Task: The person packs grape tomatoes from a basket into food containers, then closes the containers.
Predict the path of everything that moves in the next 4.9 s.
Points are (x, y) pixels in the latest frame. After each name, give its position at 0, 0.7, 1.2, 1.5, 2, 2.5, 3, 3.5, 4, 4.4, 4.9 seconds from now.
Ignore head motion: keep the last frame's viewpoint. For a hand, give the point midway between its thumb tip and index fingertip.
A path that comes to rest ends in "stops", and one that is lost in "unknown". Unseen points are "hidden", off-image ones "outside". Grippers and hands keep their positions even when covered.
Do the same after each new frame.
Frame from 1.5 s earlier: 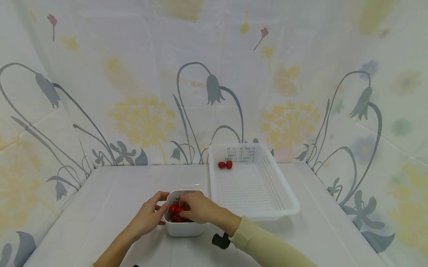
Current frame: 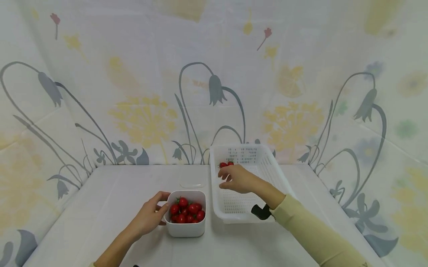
red grape tomato: (231, 164) (231, 164) (231, 164) (231, 164) (230, 169) (229, 176) (229, 178) (227, 178) (218, 179) (210, 187) (194, 197)
right hand: (222, 182) (239, 167) (238, 164) (236, 167) (231, 168) (231, 176) (231, 178) (227, 178) (222, 180) (213, 187) (197, 198)

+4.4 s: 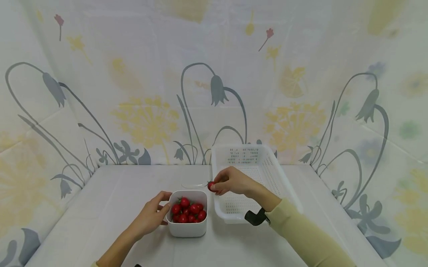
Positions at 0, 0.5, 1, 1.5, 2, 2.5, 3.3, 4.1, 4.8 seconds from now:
red grape tomato: (211, 186) (196, 197) (187, 206) (185, 211) hidden hidden hidden hidden hidden
red grape tomato: (226, 168) (226, 168) (226, 168) (226, 168) (226, 168) (226, 168) (226, 168) (230, 178) (228, 179)
right hand: (214, 187) (199, 198) (187, 207) (185, 210) (194, 204) (207, 194) (232, 174) (235, 179) (231, 182)

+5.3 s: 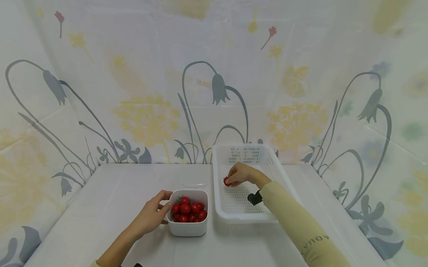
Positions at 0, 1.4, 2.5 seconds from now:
red grape tomato: (227, 181) (215, 187) (188, 214)
right hand: (229, 181) (216, 187) (188, 214)

